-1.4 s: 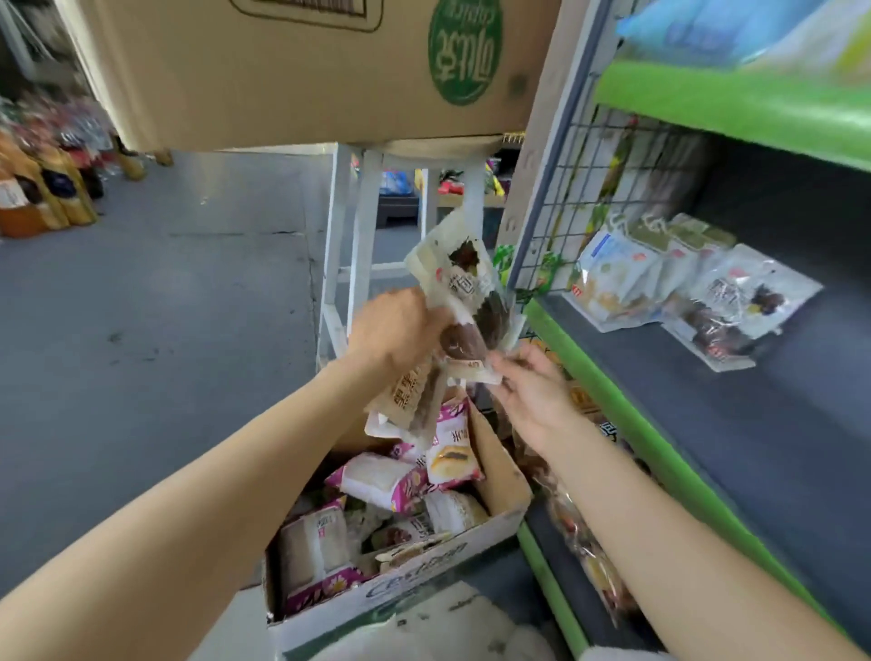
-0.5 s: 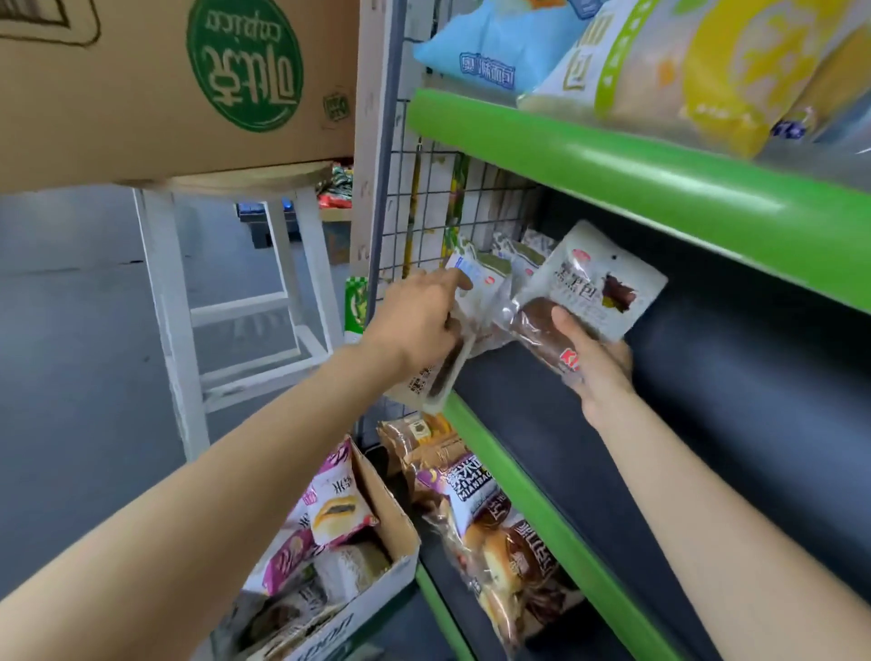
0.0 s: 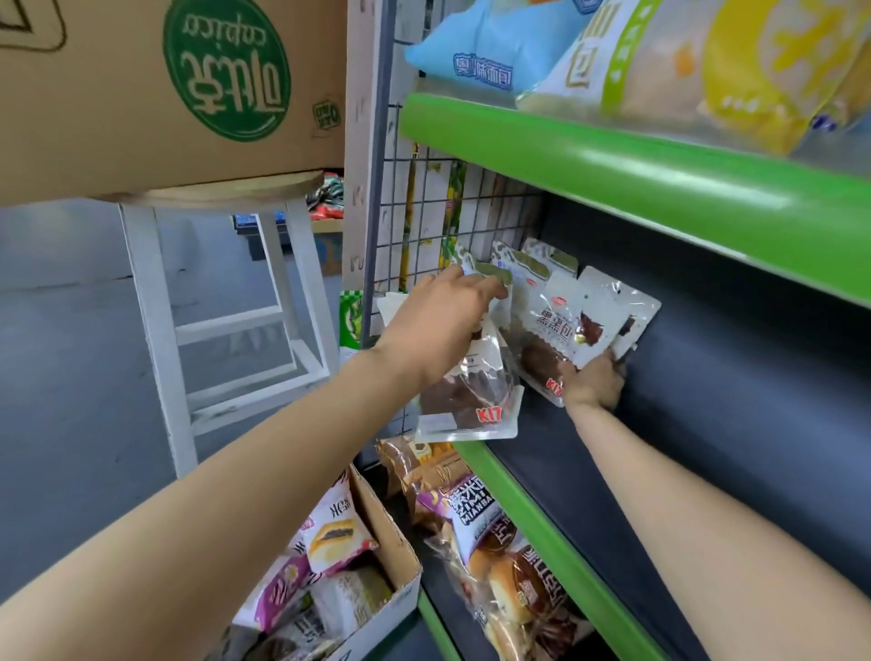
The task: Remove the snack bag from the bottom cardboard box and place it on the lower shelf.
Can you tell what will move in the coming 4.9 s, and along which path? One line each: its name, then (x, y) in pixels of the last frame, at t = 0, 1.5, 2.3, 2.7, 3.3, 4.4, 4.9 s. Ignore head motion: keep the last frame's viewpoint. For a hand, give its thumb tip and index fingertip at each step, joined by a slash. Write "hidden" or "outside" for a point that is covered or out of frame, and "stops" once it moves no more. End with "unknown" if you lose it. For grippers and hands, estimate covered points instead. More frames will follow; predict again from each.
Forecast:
white chocolate cake packet: (565, 331) (594, 334) stops
white chocolate cake packet: (465, 388) (549, 339) stops
white chocolate cake packet: outside outside outside outside (230, 469) (499, 361) (498, 363)
left hand: (455, 304)/(504, 272) (433, 387)/(437, 378) outside/(243, 617) outside/(246, 619) (224, 532)/(217, 491) (459, 389)/(451, 360) (310, 481)/(308, 477)
right hand: (560, 362)/(599, 355) (474, 404)/(481, 388) outside/(284, 596) outside/(290, 600) (264, 480)/(273, 467) (479, 419)/(537, 388) (326, 511)/(332, 487)

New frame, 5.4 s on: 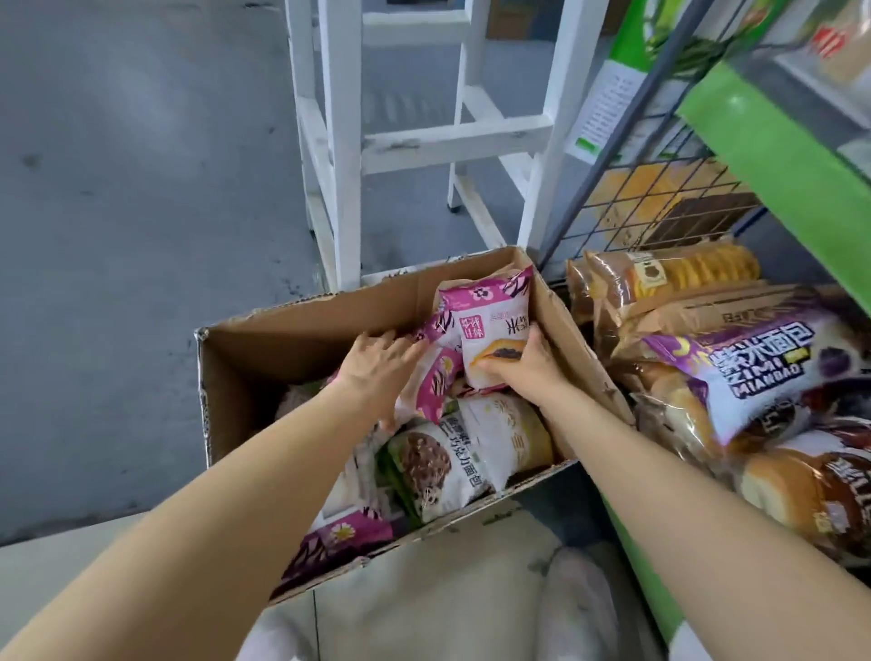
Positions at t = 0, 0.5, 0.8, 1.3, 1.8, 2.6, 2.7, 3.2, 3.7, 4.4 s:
pink and white bread bag: (493, 324) (519, 332) (788, 295) hidden hidden outside outside hidden hidden hidden
pink and white bread bag: (425, 379) (421, 309) (605, 212) hidden hidden outside outside outside outside outside
left hand: (394, 413)/(423, 329) (456, 352)/(408, 306) (720, 224)/(659, 194) unknown
right hand: (470, 361)/(529, 322) (491, 347)/(539, 311) (807, 303)/(769, 246) unknown

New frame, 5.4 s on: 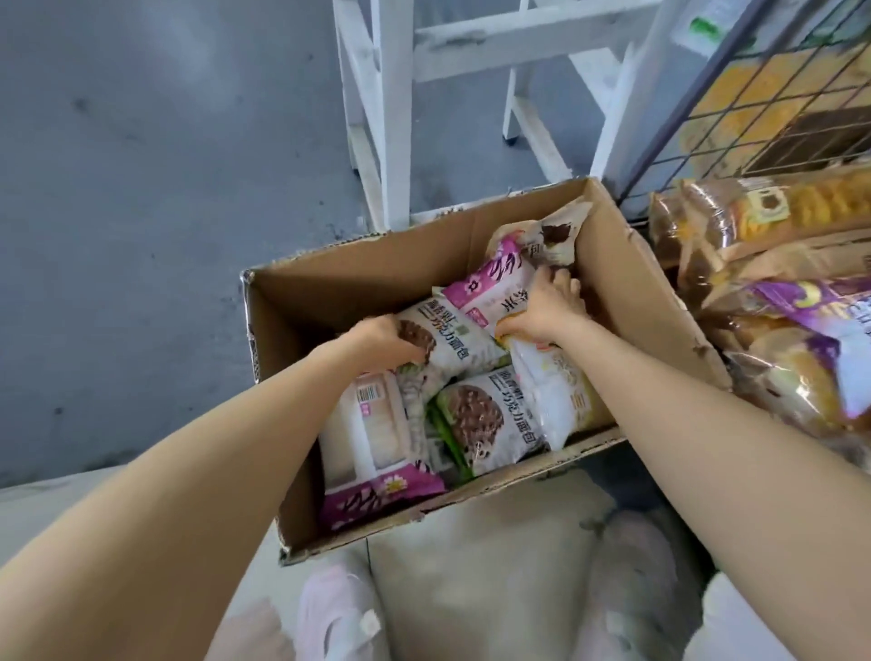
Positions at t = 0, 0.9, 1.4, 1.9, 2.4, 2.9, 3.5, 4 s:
pink and white bread bag: (493, 286) (748, 182) hidden hidden hidden hidden hidden hidden
pink and white bread bag: (370, 447) (278, 577) hidden hidden hidden hidden hidden outside
right hand: (493, 328)/(542, 271) (653, 176)/outside unknown

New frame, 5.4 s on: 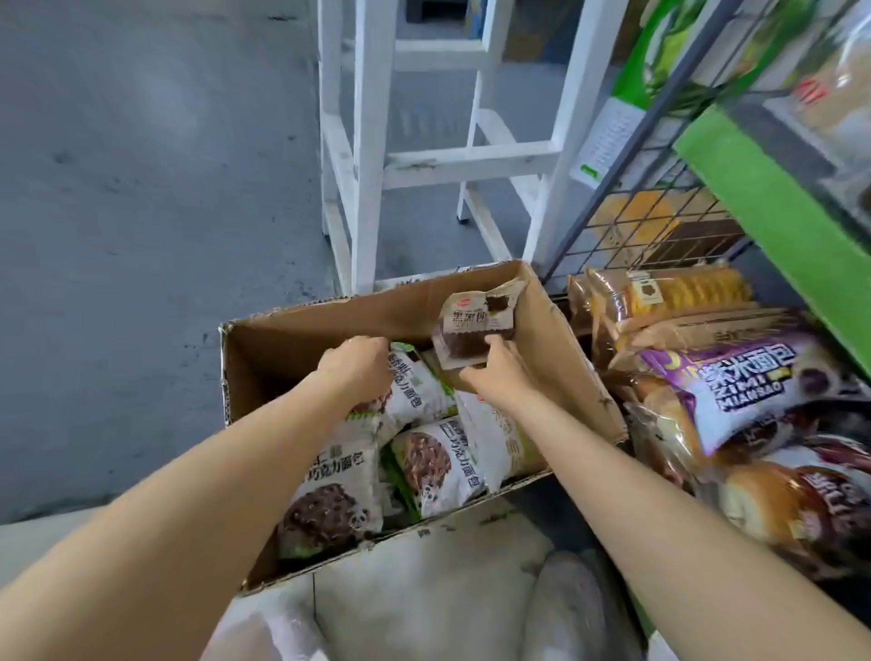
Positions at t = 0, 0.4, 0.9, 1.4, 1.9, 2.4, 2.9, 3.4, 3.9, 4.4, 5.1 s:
white chocolate cake packet: (476, 324) (457, 331) (472, 347) (659, 155) (831, 49) (847, 39) (837, 50) stops
white and green chocolate bread bag: (408, 388) (410, 387) (412, 391) (477, 204) (648, 95) (622, 95) outside outside outside outside outside
left hand: (380, 367)/(381, 360) (416, 414)/(384, 348) (416, 402)/(391, 366) (528, 209)/(452, 154) (819, 17)/outside outside unknown
right hand: (459, 367)/(485, 339) (456, 330)/(484, 317) (475, 340)/(488, 337) (703, 133)/(735, 148) outside outside unknown

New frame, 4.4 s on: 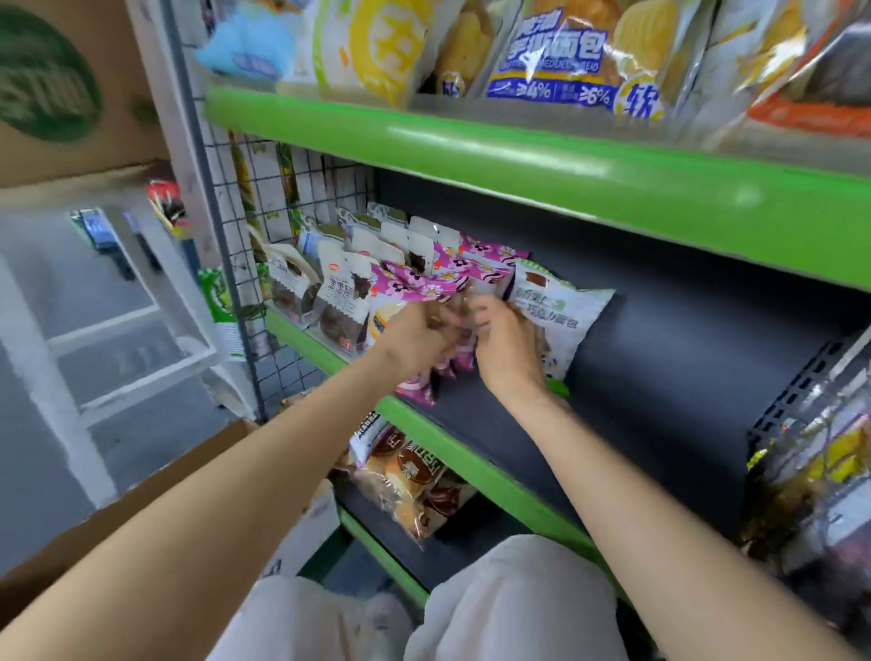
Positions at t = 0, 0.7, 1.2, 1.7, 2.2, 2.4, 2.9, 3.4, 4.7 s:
white and yellow bread bag: (270, 546) (270, 546) (273, 551) (245, 518) (150, 432) (177, 372) (534, 343) (678, 387) (713, 374)
white and yellow bread bag: (196, 529) (196, 529) (214, 533) (203, 510) (109, 390) (103, 308) (426, 275) (532, 317) (569, 347)
left hand: (450, 334)/(461, 337) (148, 552)/(152, 555) (219, 529)/(200, 551) (214, 506)/(187, 529) (162, 407)/(88, 410) (161, 340)/(70, 336) (459, 300)/(410, 294) (548, 328)/(490, 310) (556, 349)/(543, 326)
right hand: (490, 336)/(467, 307) (220, 523)/(230, 482) (249, 564)/(277, 519) (230, 513)/(259, 506) (153, 378)/(191, 386) (270, 346)/(247, 355) (555, 306)/(554, 317) (652, 358)/(728, 410) (635, 298)/(680, 287)

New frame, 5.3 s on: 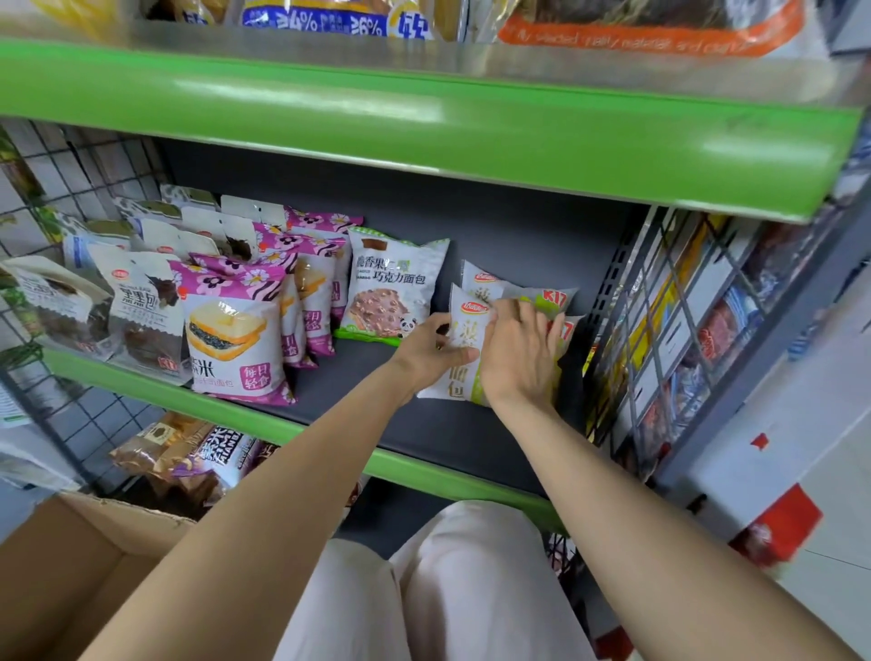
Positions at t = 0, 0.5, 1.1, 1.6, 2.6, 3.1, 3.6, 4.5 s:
white and yellow bread bag: (490, 352) (510, 350) stops
white and green chocolate bread bag: outside outside outside outside (81, 408) (389, 303) (380, 299) (390, 241)
white and green chocolate bread bag: outside outside outside outside outside (230, 413) (252, 392) (377, 307)
left hand: (477, 354)/(461, 323) (229, 386)/(234, 384) outside outside outside (222, 356)/(178, 323) (253, 341)/(217, 301) (347, 351)/(333, 272)
right hand: (499, 321)/(498, 303) (287, 352)/(270, 357) outside outside (36, 383)/(93, 318) (337, 305)/(308, 266) (386, 349)/(320, 312) (382, 320)/(431, 273)

